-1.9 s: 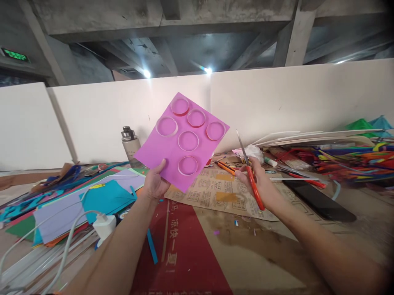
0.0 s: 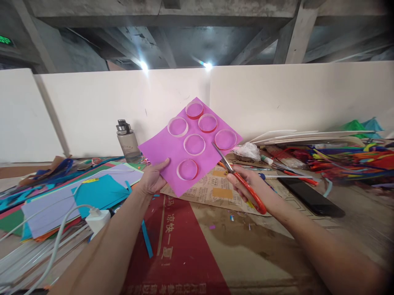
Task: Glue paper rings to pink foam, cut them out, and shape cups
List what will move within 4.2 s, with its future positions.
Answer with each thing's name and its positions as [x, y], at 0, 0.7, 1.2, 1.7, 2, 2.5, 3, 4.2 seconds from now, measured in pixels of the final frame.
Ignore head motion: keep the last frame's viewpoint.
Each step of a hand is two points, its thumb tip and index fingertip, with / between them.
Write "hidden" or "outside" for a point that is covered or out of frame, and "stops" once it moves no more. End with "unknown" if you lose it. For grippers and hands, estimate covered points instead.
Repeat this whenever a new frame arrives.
pink foam sheet with paper rings: [191, 145] [194, 147] [196, 147] [199, 145] [199, 148] [199, 148] [202, 148] [216, 162]
red and yellow handled scissors: [237, 175] [236, 176] [237, 175] [238, 173] [238, 173] [239, 173] [240, 173] [257, 182]
left hand: [170, 160]/[171, 151] [172, 161]/[171, 150] [173, 162]/[173, 152] [162, 154]/[166, 149] [167, 157]/[166, 150] [173, 160]/[172, 152] [177, 164]/[177, 154] [186, 171]/[186, 171]
right hand: [225, 177]/[231, 183] [225, 178]/[231, 183] [226, 178]/[231, 182] [227, 177]/[232, 182] [226, 178]/[232, 182] [226, 179]/[229, 178] [230, 174]/[233, 177] [235, 173]/[233, 173]

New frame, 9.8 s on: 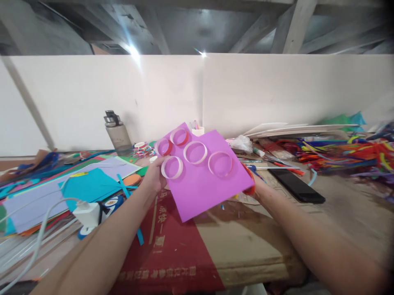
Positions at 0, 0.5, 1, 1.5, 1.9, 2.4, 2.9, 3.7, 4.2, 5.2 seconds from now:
pink foam sheet with paper rings: [200, 168] [187, 150] [203, 149] [167, 130] [168, 126] [183, 130] [187, 132] [190, 135] [187, 145] [196, 143]
red and yellow handled scissors: hidden [234, 164] [249, 165] [232, 167] [219, 180] stops
left hand: [172, 158]/[171, 160] [162, 152]/[163, 151] [177, 155]/[181, 152] [157, 145]/[159, 140] [157, 145]/[159, 142] [171, 150]/[172, 147] [176, 152]/[175, 151] [177, 154]/[177, 150] [182, 156]/[179, 155] [159, 148]/[169, 148]

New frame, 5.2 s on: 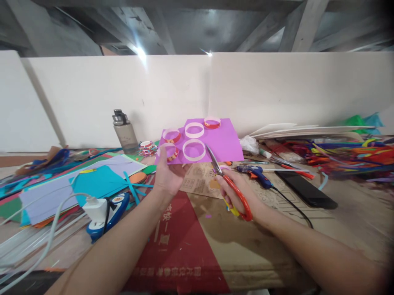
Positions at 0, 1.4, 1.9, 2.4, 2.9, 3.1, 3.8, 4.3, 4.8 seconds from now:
pink foam sheet with paper rings: [202, 142] [197, 133] [197, 131] [204, 134] [204, 135] [204, 136] [204, 141] [203, 146] [203, 150]
left hand: [166, 146]/[175, 147] [181, 157]/[178, 156] [182, 157]/[184, 155] [190, 161]/[189, 160] [184, 159]/[185, 159] [182, 153]/[183, 151] [181, 153]/[181, 149] [183, 155]/[181, 148] [184, 159]/[181, 154]

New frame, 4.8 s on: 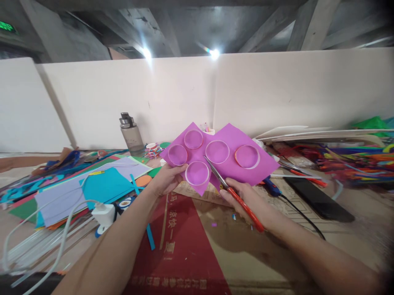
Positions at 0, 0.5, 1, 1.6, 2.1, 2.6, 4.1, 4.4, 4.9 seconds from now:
pink foam sheet with paper rings: [209, 156] [213, 157] [217, 155] [214, 158] [219, 152] [218, 158] [213, 171] [217, 174] [216, 178]
red and yellow handled scissors: [230, 190] [230, 189] [235, 185] [242, 197] [250, 202] [252, 207] [247, 212] stops
left hand: [190, 165]/[187, 160] [194, 167]/[193, 161] [188, 162]/[195, 159] [180, 158]/[180, 160] [189, 169]/[189, 168] [189, 173]/[191, 171] [187, 164]/[188, 166] [192, 168]/[197, 166] [194, 170]/[199, 168]
right hand: [223, 194]/[229, 198] [224, 192]/[227, 196] [228, 187]/[232, 193] [227, 194]/[225, 193] [224, 194]/[233, 194] [228, 195]/[238, 203] [221, 196]/[233, 203] [221, 197]/[231, 205] [221, 200]/[232, 203]

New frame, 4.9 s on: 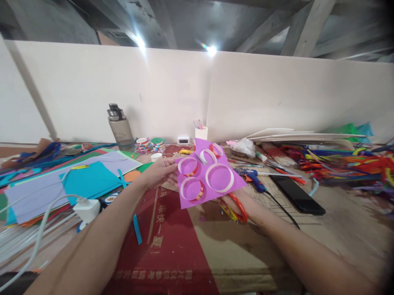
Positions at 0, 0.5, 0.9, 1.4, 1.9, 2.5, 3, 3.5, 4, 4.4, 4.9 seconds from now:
pink foam sheet with paper rings: [206, 175] [206, 183] [182, 148] [181, 152] [181, 151] [182, 152] [190, 156] [190, 156] [190, 156] [196, 158] [199, 160]
red and yellow handled scissors: [235, 206] [236, 212] [222, 189] [220, 188] [220, 187] [221, 185] stops
left hand: [184, 167]/[189, 165] [185, 169]/[189, 170] [160, 149]/[159, 152] [160, 150]/[159, 151] [159, 149]/[158, 150] [160, 149]/[159, 151] [169, 151]/[168, 154] [168, 150]/[167, 155] [170, 151]/[170, 155] [175, 154]/[176, 156] [179, 156]/[179, 159]
right hand: [209, 196]/[220, 199] [208, 191]/[220, 196] [210, 187]/[216, 190] [211, 193]/[216, 197] [211, 191]/[215, 193] [211, 188]/[211, 188] [213, 187]/[217, 191] [212, 188]/[217, 193] [212, 189]/[218, 194] [213, 187]/[219, 192] [213, 189]/[216, 190]

